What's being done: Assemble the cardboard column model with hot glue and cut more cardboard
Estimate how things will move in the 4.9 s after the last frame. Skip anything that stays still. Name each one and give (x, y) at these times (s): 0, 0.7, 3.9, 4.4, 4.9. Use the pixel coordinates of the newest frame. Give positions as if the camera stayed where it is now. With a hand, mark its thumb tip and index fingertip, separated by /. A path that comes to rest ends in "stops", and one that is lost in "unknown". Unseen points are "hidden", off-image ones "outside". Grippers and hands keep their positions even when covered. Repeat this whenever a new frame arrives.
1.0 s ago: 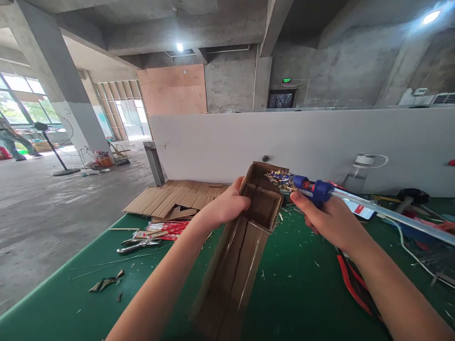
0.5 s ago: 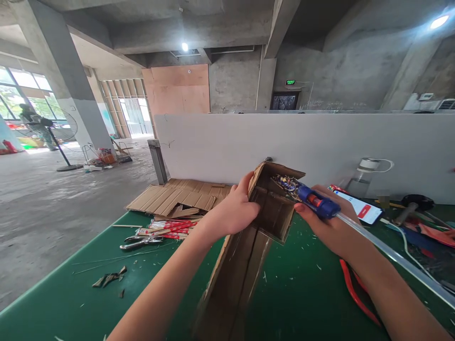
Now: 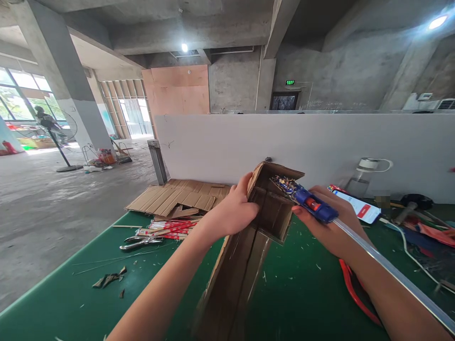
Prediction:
blue hot glue gun: (306, 199) (306, 200) (330, 206) (338, 204) (324, 201)
right hand: (291, 206)/(305, 213) (291, 207)/(304, 213) (306, 211)/(321, 219) (313, 210)/(325, 223) (306, 210)/(329, 224)

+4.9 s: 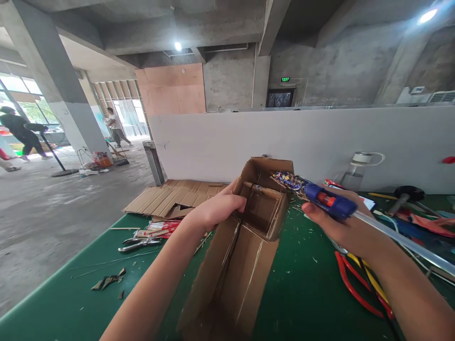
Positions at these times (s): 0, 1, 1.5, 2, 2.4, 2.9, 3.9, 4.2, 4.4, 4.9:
cardboard column model: (240, 246) (238, 248) (236, 249) (232, 249) (228, 255) (227, 258) (226, 258) (227, 244) stops
blue hot glue gun: (316, 195) (304, 202) (306, 207) (314, 209) (307, 208) (306, 209) (306, 209) (311, 198) (310, 197) (305, 198)
left hand: (244, 209)/(251, 196) (246, 210)/(256, 189) (247, 210)/(249, 178) (244, 210)/(252, 174) (245, 210)/(251, 173) (244, 209)/(247, 171) (244, 207)/(247, 171) (236, 202)/(244, 179) (234, 202)/(242, 182) (233, 203)/(243, 183)
right hand: (299, 204)/(322, 217) (289, 211)/(302, 210) (293, 217)/(307, 215) (296, 215)/(317, 217) (292, 216)/(312, 217) (293, 217)/(312, 216) (293, 218)/(304, 211) (295, 208)/(307, 212) (294, 205)/(313, 218) (290, 204)/(312, 217)

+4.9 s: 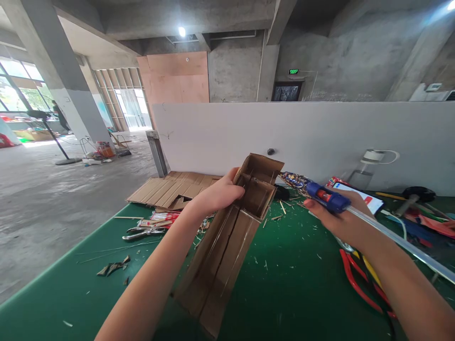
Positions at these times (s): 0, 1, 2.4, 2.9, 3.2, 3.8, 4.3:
cardboard column model: (231, 239) (231, 236) (230, 237) (230, 227) (230, 224) (228, 226) (227, 228)
left hand: (241, 196)/(250, 176) (237, 195)/(247, 181) (235, 194)/(241, 186) (236, 193)/(249, 170) (238, 190)/(249, 164) (240, 188)/(243, 155) (241, 188)/(245, 155)
right hand: (301, 199)/(324, 214) (300, 200)/(321, 213) (298, 203)/(308, 208) (301, 204)/(313, 208) (301, 205)/(316, 209) (300, 203)/(311, 206) (298, 202)/(312, 208)

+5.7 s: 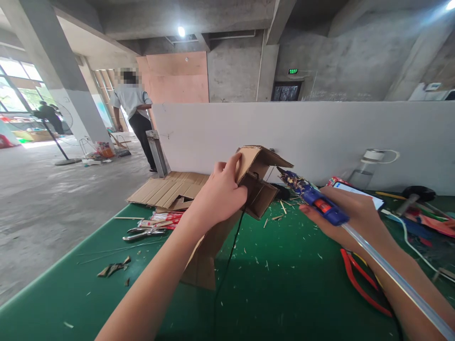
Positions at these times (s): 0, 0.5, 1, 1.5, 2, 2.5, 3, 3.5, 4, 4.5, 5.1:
cardboard column model: (226, 227) (229, 225) (239, 199) (244, 186) (249, 197) (248, 215) (258, 216) (262, 212) (255, 211) (254, 203) (249, 205)
blue hot glue gun: (315, 198) (311, 197) (303, 202) (286, 221) (289, 221) (302, 229) (302, 229) (302, 229) (292, 224) (302, 217) hidden
right hand: (300, 204)/(313, 205) (299, 202)/(312, 206) (298, 208)/(303, 202) (297, 229)/(293, 219) (298, 219)/(291, 214) (281, 234)/(263, 225) (267, 234)/(267, 238) (270, 231)/(270, 233) (309, 233)/(300, 225) (298, 221)/(299, 212) (279, 238)/(278, 224)

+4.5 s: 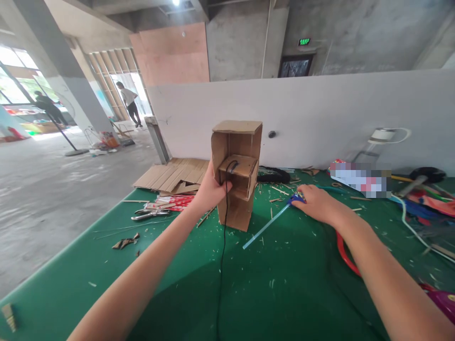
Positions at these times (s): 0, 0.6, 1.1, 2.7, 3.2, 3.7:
cardboard column model: (237, 176) (233, 178) (216, 177) (237, 175) (237, 169) (237, 166)
left hand: (228, 185)/(230, 157) (229, 191)/(228, 166) (222, 187)/(212, 173) (240, 176)/(235, 174) unknown
right hand: (295, 202)/(296, 194) (271, 214)/(273, 203) (252, 203)/(263, 167) (294, 190)/(291, 185) (239, 250)/(234, 236) (254, 236)/(243, 238)

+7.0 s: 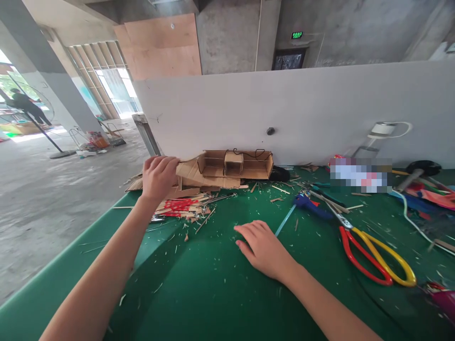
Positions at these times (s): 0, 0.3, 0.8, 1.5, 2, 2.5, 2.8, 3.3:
red and yellow scissors: (364, 246) (364, 246) (364, 246) (358, 244) (352, 232) (330, 212) (260, 227) (255, 230)
L-shaped cardboard sheet: (181, 173) (232, 192) (221, 243) (180, 254) (178, 252) (176, 252) (168, 266) (168, 268)
left hand: (175, 166)/(180, 161) (228, 208)/(239, 208) (263, 251)/(268, 207) (236, 225)/(222, 217) (231, 223)/(219, 216) (227, 222)/(216, 218) (220, 224)/(203, 228) (219, 228)/(206, 231)
right hand: (238, 240)/(233, 230) (286, 195)/(262, 188) (284, 226)/(273, 212) (358, 237)/(356, 236) (340, 222)/(364, 226) (327, 221)/(336, 204) (261, 228)/(263, 220) (326, 212)/(315, 209)

